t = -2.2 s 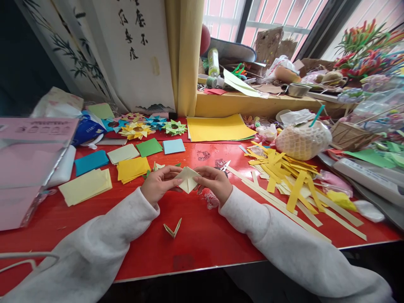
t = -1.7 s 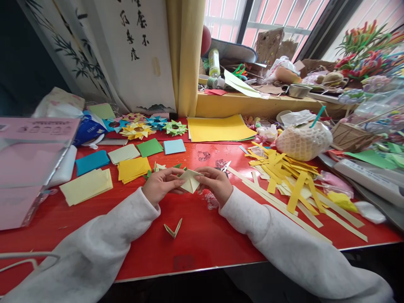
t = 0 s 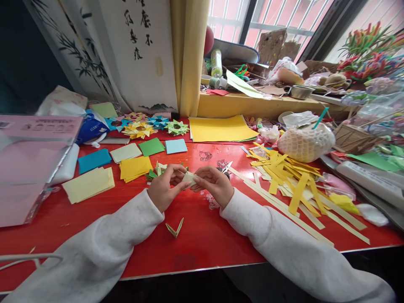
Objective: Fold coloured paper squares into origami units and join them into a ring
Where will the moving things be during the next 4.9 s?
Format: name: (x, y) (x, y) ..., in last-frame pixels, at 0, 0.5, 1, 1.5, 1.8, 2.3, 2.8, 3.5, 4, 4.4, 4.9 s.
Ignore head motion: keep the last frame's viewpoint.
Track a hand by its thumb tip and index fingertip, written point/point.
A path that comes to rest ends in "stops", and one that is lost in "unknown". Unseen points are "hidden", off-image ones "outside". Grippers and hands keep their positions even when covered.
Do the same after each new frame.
pale yellow origami unit: (189, 179) (193, 188) (195, 180) (193, 183) (194, 182) (192, 182) (193, 183) (192, 180) (194, 181) (192, 180) (195, 177)
left hand: (190, 182)/(186, 173) (191, 184)/(186, 183) (192, 185)/(192, 187) (189, 181)/(188, 174) (190, 179)/(190, 175) (188, 179)/(187, 176) (185, 178)/(187, 177) (184, 176)/(186, 177) (191, 182)/(186, 180) stops
right hand: (197, 179)/(197, 175) (195, 182)/(190, 181) (199, 176)/(196, 176) (196, 179)/(194, 176) (198, 179)/(196, 175) (196, 181)/(193, 175) (201, 180)/(197, 178) (201, 177)/(198, 179) (202, 178)/(198, 180) (198, 180)/(194, 175) (193, 185)/(192, 189)

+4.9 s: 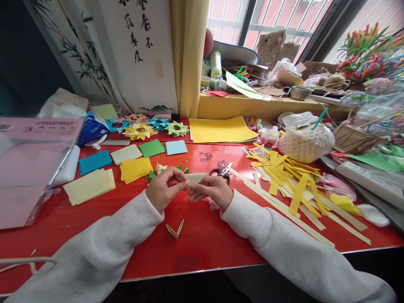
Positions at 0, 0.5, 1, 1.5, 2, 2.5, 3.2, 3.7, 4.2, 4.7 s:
pale yellow origami unit: (195, 178) (195, 175) (193, 176) (193, 178) (186, 196) (184, 190) (194, 185) (193, 182) (191, 176) (192, 181)
left hand: (189, 183)/(184, 181) (183, 175)/(185, 168) (176, 168)/(181, 167) (183, 174)/(184, 181) (191, 192)/(194, 189) (186, 179)/(186, 181) (186, 179)/(185, 188) (188, 181)/(188, 175) (186, 179)/(188, 170) (188, 183)/(187, 180)
right hand: (193, 186)/(192, 191) (195, 181)/(195, 185) (194, 182)/(196, 186) (193, 185)/(194, 188) (186, 204)/(189, 207) (192, 189)/(191, 193) (199, 177)/(198, 185) (195, 181)/(194, 186) (200, 175)/(201, 171) (198, 180)/(196, 177)

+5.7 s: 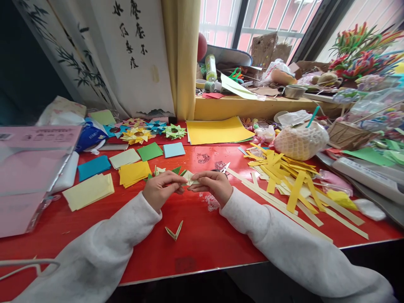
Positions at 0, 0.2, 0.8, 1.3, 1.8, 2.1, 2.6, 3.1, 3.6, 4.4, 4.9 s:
pale yellow origami unit: (191, 183) (190, 184) (188, 183) (187, 188) (186, 190) (185, 191) (187, 187) (186, 184) (187, 184) (186, 194) (185, 192)
left hand: (181, 183)/(187, 183) (184, 185)/(189, 184) (189, 186)/(187, 182) (189, 184)/(185, 185) (188, 183)/(179, 193) (186, 183)/(181, 192) (187, 187)/(192, 182) (186, 182)/(186, 183) (185, 182)/(187, 187) (187, 189)/(188, 187) (187, 183)/(185, 184)
right hand: (197, 178)/(193, 179) (194, 180)/(195, 178) (195, 179)/(196, 169) (188, 189)/(189, 192) (189, 193)/(183, 200) (188, 194)/(183, 200) (193, 185)/(183, 191) (187, 189)/(186, 196) (191, 188)/(190, 199) (192, 192)/(197, 201) (191, 188)/(193, 197)

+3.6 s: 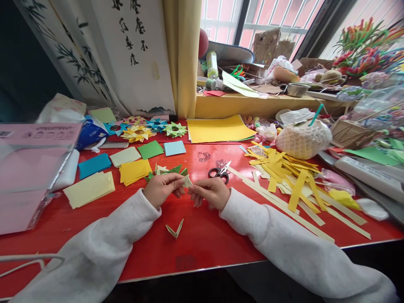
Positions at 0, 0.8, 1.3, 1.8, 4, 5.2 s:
pale yellow origami unit: (187, 183) (187, 193) (185, 190) (188, 185) (173, 161) (181, 165)
left hand: (186, 181)/(187, 186) (188, 187)/(189, 186) (188, 181)/(186, 182) (189, 183)/(185, 183) (173, 154)/(175, 166) (181, 164)/(182, 169)
right hand: (192, 186)/(191, 198) (193, 190)/(198, 200) (192, 186)/(193, 196) (188, 193)/(190, 200) (189, 160)/(190, 163) (195, 165)/(196, 155)

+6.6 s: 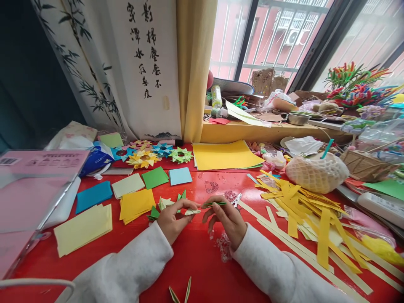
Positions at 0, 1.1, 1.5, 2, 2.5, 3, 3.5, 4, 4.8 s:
green origami unit: (215, 205) (211, 218) (211, 217) (211, 215) stops
right hand: (213, 206)/(208, 206) (214, 217)/(205, 215) (213, 217)/(203, 215) (213, 215)/(204, 214) (213, 216)/(204, 214) (207, 218)/(204, 211) (208, 216)/(201, 211) stops

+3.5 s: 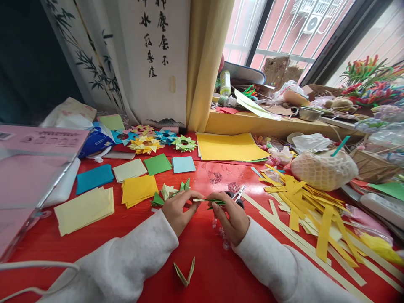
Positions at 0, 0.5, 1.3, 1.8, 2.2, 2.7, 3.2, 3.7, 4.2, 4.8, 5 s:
green origami unit: (217, 202) (216, 203) (216, 203) (215, 204) (215, 204) (216, 203) (215, 205) (215, 209) stops
right hand: (214, 205)/(207, 199) (215, 204)/(208, 201) (214, 204)/(208, 201) (213, 206)/(208, 202) (213, 206)/(207, 202) (213, 206)/(208, 201) (211, 208)/(206, 203) (210, 211)/(207, 205) stops

